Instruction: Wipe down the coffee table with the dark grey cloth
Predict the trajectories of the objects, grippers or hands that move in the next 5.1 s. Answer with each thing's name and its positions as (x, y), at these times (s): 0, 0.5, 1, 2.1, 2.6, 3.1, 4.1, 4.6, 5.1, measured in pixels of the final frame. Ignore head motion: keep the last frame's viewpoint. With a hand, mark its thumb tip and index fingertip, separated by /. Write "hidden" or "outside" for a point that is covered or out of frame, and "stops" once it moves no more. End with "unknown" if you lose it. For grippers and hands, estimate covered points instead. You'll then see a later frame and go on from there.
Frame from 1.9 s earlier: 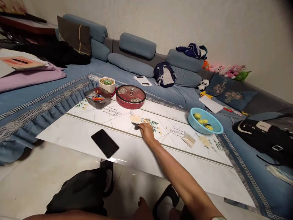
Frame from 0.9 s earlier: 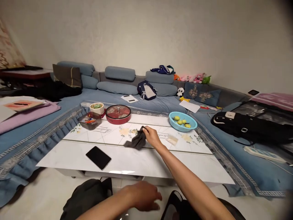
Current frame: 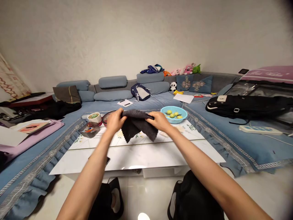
dark grey cloth: (138, 125) (142, 135) (141, 144) (144, 161) (142, 146) (140, 144) (127, 137) (139, 136) (147, 136)
left hand: (128, 120)/(127, 120) (129, 126)/(129, 125) (132, 144)/(136, 141) (143, 159)/(148, 153) (138, 148)/(141, 142) (138, 148)/(142, 143) (128, 140)/(129, 136) (141, 138)/(141, 134) (150, 136)/(150, 133)
right hand: (147, 121)/(148, 122) (149, 127)/(151, 128) (151, 144)/(146, 144) (165, 141)/(164, 143) (163, 154)/(170, 160) (165, 168)/(159, 163) (168, 170)/(160, 163) (167, 172)/(159, 165) (167, 135)/(165, 134)

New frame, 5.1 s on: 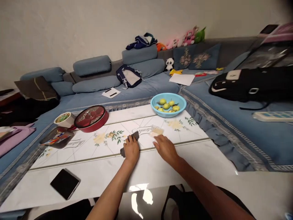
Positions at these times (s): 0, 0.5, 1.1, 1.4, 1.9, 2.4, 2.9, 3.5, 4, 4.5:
dark grey cloth: (130, 142) (135, 152) (153, 130) (153, 123) (142, 111) (111, 117) (142, 110) (111, 114) (111, 120) (103, 135)
clear bag of toothpicks: (157, 131) (164, 131) (179, 131) stops
left hand: (134, 142)/(134, 137) (135, 153)/(139, 145) (157, 134)/(161, 128) (155, 123)/(158, 119) (148, 107)/(149, 106) (119, 112)/(117, 112) (145, 110)/(146, 107) (118, 115)/(115, 113) (113, 123)/(111, 121) (103, 134)/(103, 132)
right hand: (155, 142)/(154, 138) (163, 139)/(158, 137) (174, 145)/(169, 144) (163, 157)/(157, 152) (162, 156)/(156, 152) (158, 153)/(156, 153) (156, 153)/(155, 153) unknown

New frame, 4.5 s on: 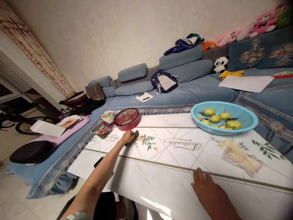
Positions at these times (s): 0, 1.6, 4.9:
dark grey cloth: (134, 136) (122, 136) (89, 167)
left hand: (134, 135)/(134, 133) (121, 139)/(126, 135) (92, 166)/(97, 158)

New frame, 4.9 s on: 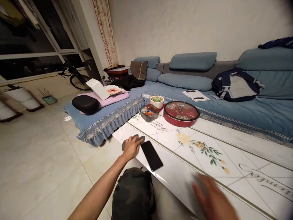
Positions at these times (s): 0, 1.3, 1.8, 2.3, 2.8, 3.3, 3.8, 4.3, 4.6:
dark grey cloth: (133, 142) (141, 135) (144, 141) (146, 133) (157, 167) (134, 143) (152, 136) (161, 137) (169, 154)
black smartphone: (152, 155) hidden (186, 188) (182, 182) (190, 182) (203, 196) outside outside outside
left hand: (137, 143)/(141, 138) (145, 135)/(150, 131) (147, 140)/(154, 136) (152, 139)/(151, 133) (170, 174)/(174, 164) (140, 146)/(144, 140) (157, 137)/(161, 133) (164, 139)/(168, 136) (173, 154)/(178, 148)

